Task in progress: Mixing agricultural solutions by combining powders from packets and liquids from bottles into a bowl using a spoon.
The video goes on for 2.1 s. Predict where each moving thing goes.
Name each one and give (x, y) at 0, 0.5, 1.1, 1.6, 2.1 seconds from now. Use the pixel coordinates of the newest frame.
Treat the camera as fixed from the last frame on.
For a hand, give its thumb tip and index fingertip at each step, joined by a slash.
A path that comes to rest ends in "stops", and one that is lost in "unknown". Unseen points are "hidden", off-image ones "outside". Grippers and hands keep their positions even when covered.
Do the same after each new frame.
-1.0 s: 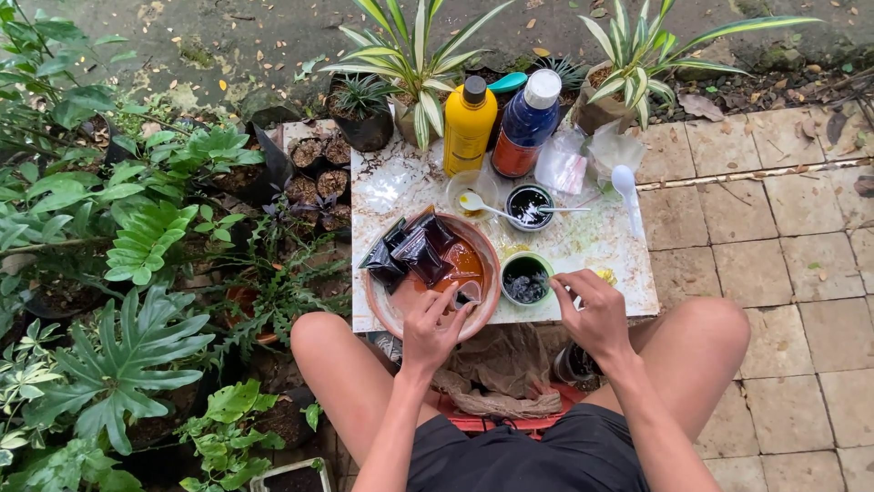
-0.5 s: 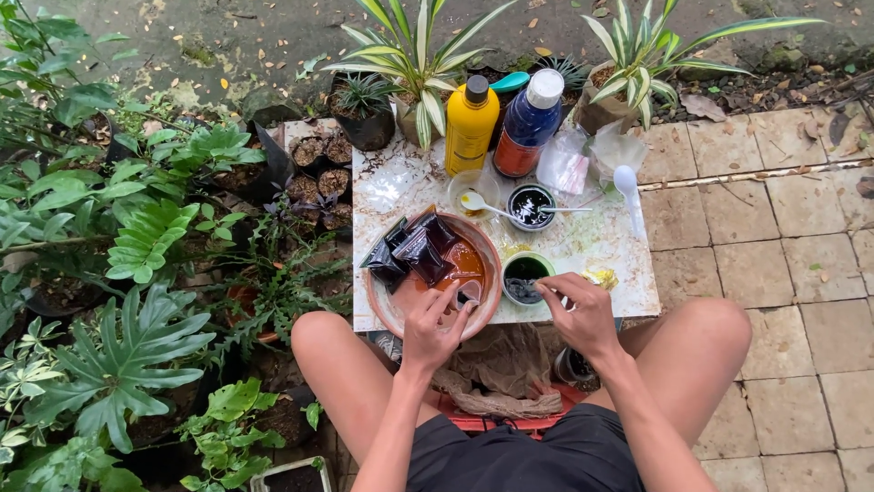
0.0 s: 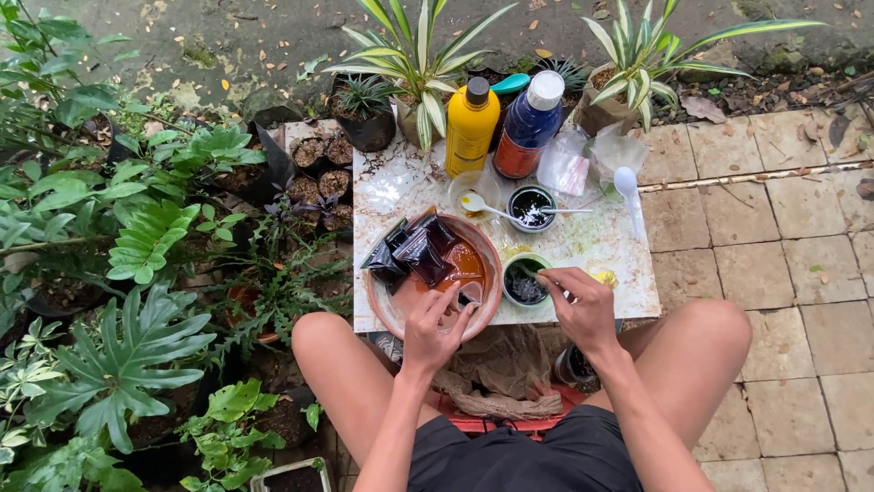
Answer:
small white plastic spoon: (533, 276) (544, 272) (560, 279) (562, 277) (505, 283)
right hand: (544, 276)/(537, 277) (551, 273)/(547, 273) (593, 275)/(588, 277) (600, 270)/(596, 272) (525, 285)/(523, 276)

